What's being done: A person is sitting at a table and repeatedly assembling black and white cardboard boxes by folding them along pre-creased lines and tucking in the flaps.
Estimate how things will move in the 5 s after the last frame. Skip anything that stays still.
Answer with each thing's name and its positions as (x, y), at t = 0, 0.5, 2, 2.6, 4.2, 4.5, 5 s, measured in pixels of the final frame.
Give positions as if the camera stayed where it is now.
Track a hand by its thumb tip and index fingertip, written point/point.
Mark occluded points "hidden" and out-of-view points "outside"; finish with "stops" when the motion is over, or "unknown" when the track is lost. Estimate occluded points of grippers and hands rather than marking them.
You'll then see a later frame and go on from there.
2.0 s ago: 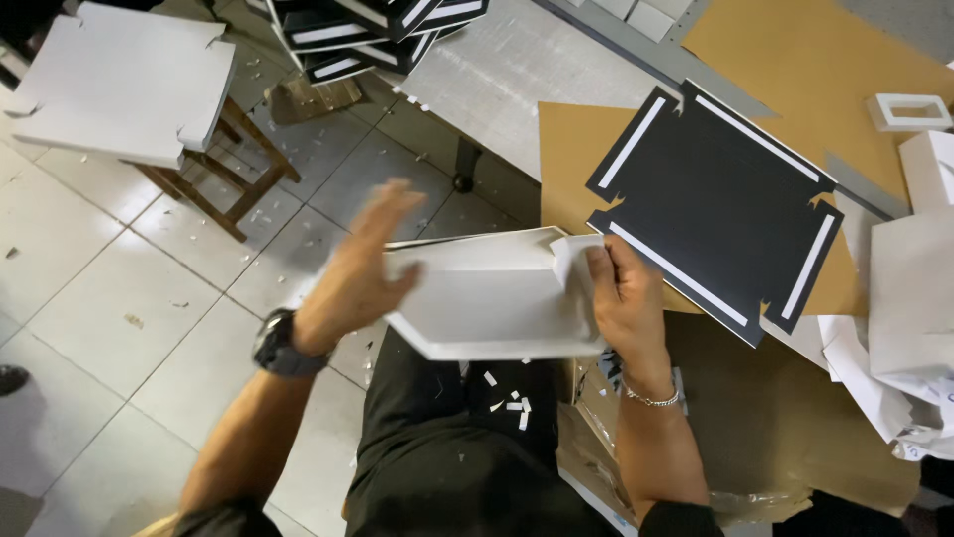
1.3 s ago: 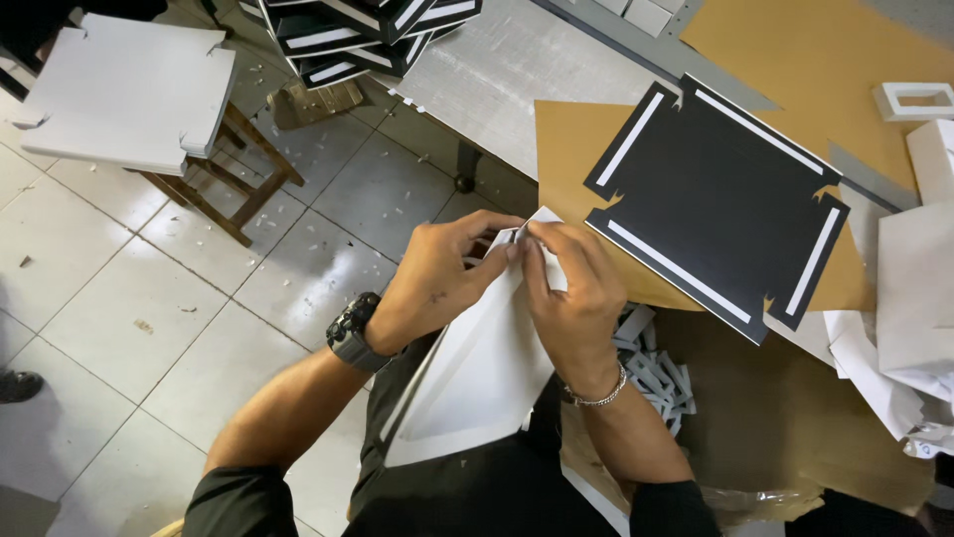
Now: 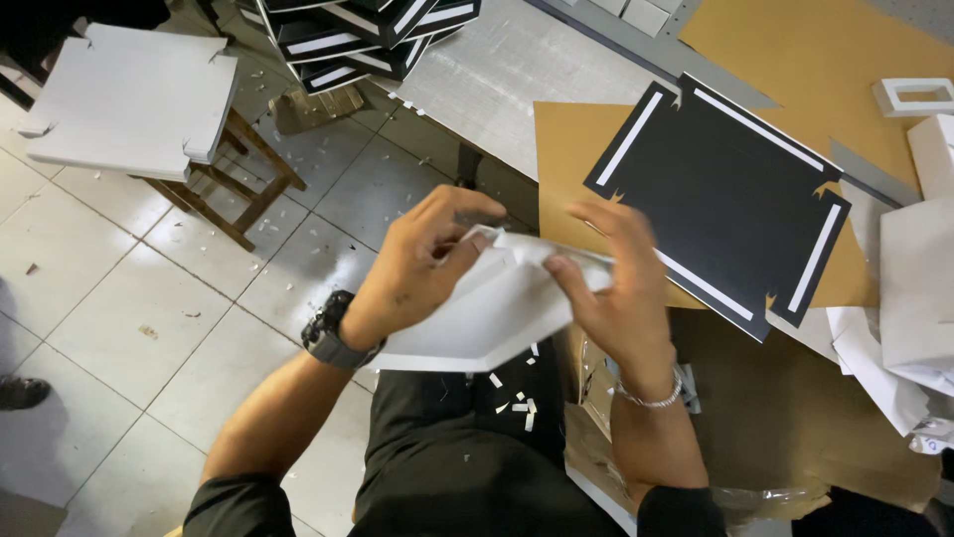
folded black and white cardboard box tray: (489, 303) (509, 322) (501, 315) (503, 349) (284, 195) outside outside
left hand: (482, 235)/(501, 208) (485, 282)/(501, 260) (512, 303)/(502, 285) (517, 306)/(499, 285) (375, 277)/(352, 246) outside unknown
right hand: (549, 254)/(570, 209) (525, 247)/(524, 244) (527, 294)/(514, 273) (507, 289)/(512, 275) (491, 258)/(507, 201) (542, 253)/(555, 211) (627, 249)/(643, 218)

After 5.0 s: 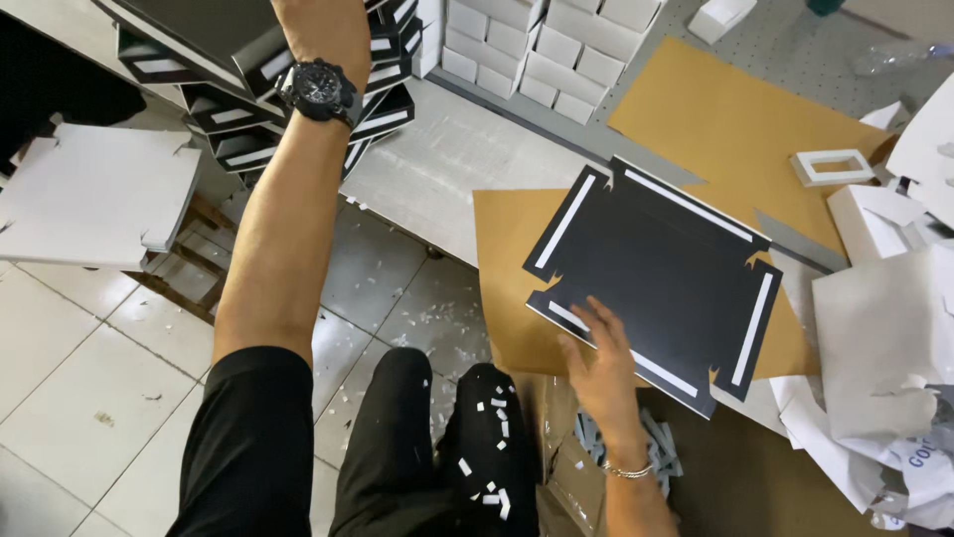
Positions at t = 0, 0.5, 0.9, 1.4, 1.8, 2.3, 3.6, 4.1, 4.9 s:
folded black and white cardboard box tray: (212, 129) (297, 114) stops
black die-cut box blank with white tape strips: (656, 283) (654, 276) (615, 255) (597, 250) (602, 241) (604, 246) (599, 239) stops
right hand: (560, 337)/(573, 306) (618, 378)/(646, 320) (614, 351)/(596, 313) (620, 334)/(603, 319) (608, 307)/(628, 276) (519, 313)/(544, 271) (592, 304)/(608, 291) (600, 302)/(610, 298) (613, 312)/(617, 304)

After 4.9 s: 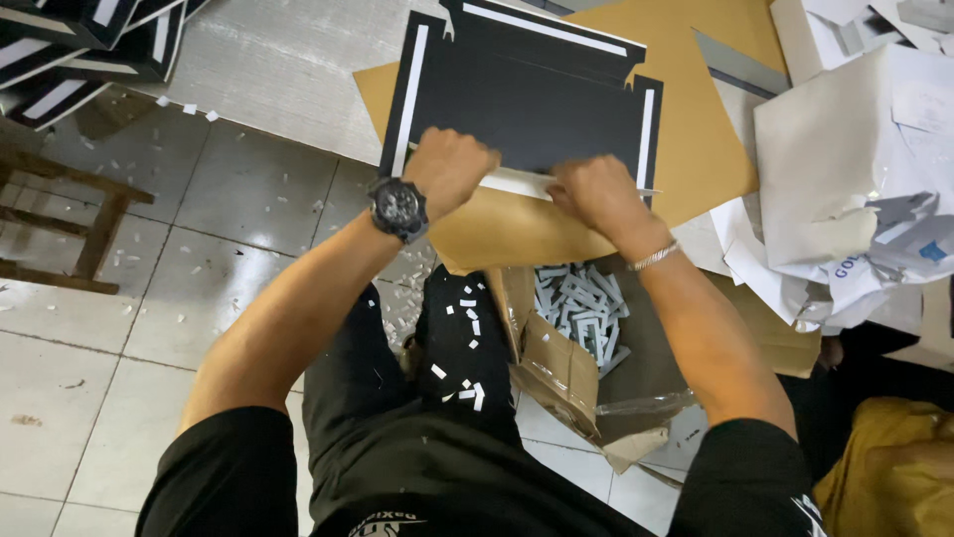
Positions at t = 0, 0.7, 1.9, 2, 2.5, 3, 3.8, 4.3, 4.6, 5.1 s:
left hand: (473, 169)/(478, 175) (476, 172)/(478, 179) (450, 218)/(490, 174) (451, 219)/(490, 175) (440, 213)/(470, 170) (442, 210)/(467, 164) (484, 149)/(494, 134) (474, 145)/(478, 149) (477, 182)/(488, 153) (468, 203)/(484, 168)
right hand: (554, 194)/(557, 184) (582, 203)/(583, 189) (520, 222)/(536, 178) (552, 226)/(567, 184) (566, 227)/(595, 188) (461, 215)/(482, 160) (551, 172)/(557, 163) (543, 164)/(554, 164) (530, 221)/(545, 178) (461, 196)/(489, 150)

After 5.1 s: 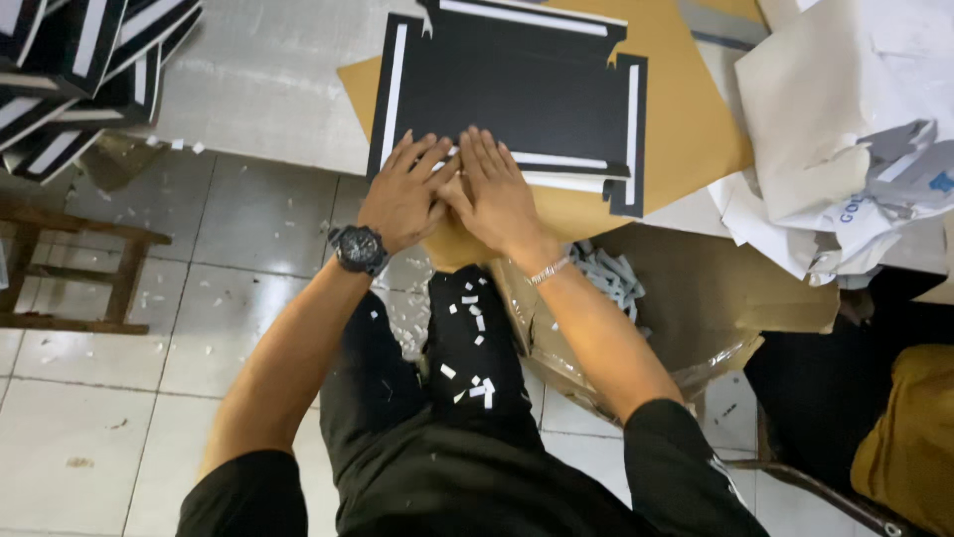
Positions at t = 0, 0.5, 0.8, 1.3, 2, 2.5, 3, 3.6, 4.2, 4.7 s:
black die-cut box blank with white tape strips: (510, 95) (511, 95) (509, 94) (509, 104) (474, 129) (531, 146) (522, 110) (530, 82) (529, 83) (524, 79)
left hand: (453, 191)/(463, 153) (455, 175)/(462, 149) (437, 147)/(432, 142) (422, 158)/(399, 153) (477, 169)/(435, 142) (464, 167)/(432, 114) (464, 217)/(474, 190) (498, 149)/(504, 96) (499, 170)/(501, 116) (483, 162)/(492, 151)
right hand: (443, 185)/(465, 135) (578, 181)/(583, 153) (637, 159)/(618, 154) (618, 192)/(635, 189) (495, 283)/(504, 259) (583, 253)/(565, 223) (556, 222)/(532, 200) (542, 178)/(560, 109) (555, 194)/(565, 150) (538, 174)/(554, 165)

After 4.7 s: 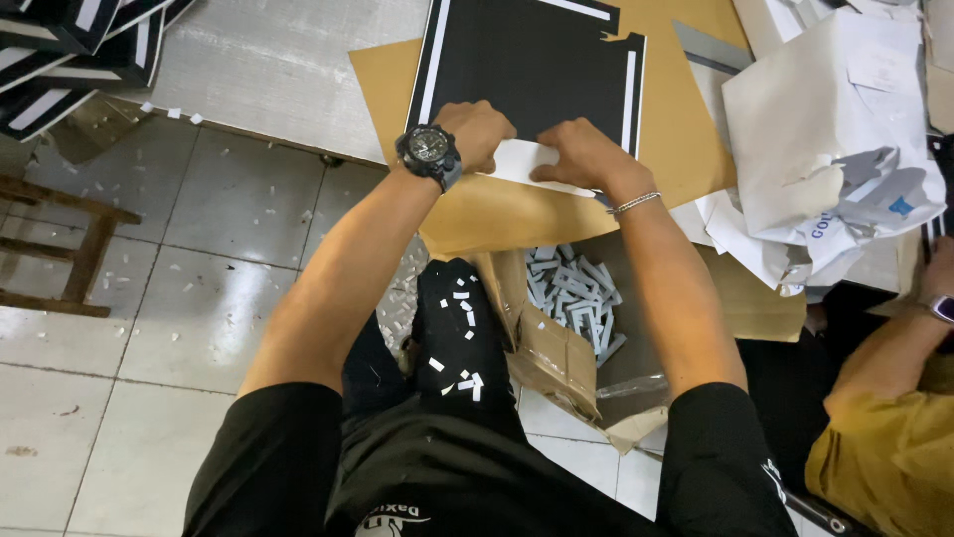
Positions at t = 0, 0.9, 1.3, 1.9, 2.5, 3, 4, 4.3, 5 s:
black die-cut box blank with white tape strips: (529, 82) (529, 91) (526, 101) (528, 101) (530, 80) (526, 87) (533, 98) (522, 95) (535, 138)
left hand: (483, 160)/(493, 150) (496, 157)/(489, 162) (472, 183)/(502, 158) (491, 193)/(503, 158) (486, 147)/(487, 139) (481, 153)/(488, 155) (500, 190)/(500, 162) (531, 197)/(558, 165) (359, 120)/(414, 45)
right hand: (536, 176)/(552, 168) (556, 175)/(560, 183) (514, 226)/(543, 172) (559, 211)/(575, 169) (545, 159)/(548, 150) (539, 166)/(541, 162) (582, 203)/(592, 170) (590, 212)/(592, 182) (623, 225)/(595, 191)

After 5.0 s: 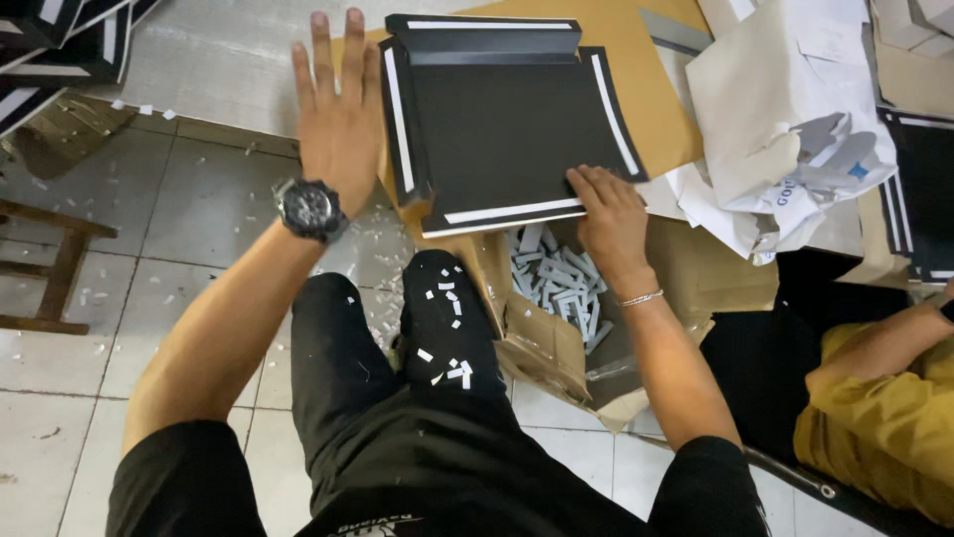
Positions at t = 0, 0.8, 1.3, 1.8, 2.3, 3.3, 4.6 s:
black die-cut box blank with white tape strips: (510, 127) (519, 99) (521, 88) (517, 95) (515, 96) (512, 93) (513, 102)
left hand: (337, 114)/(387, 38) (442, 128)/(454, 105) (460, 128)/(471, 96) (453, 140)/(464, 105) (461, 148)/(489, 80) (452, 143)/(461, 148) (476, 209)/(478, 151)
right hand: (600, 207)/(571, 174) (563, 161)/(576, 143) (544, 165)/(551, 108) (513, 189)/(533, 145) (546, 177)/(569, 122) (527, 168)/(538, 155) (495, 196)/(516, 150)

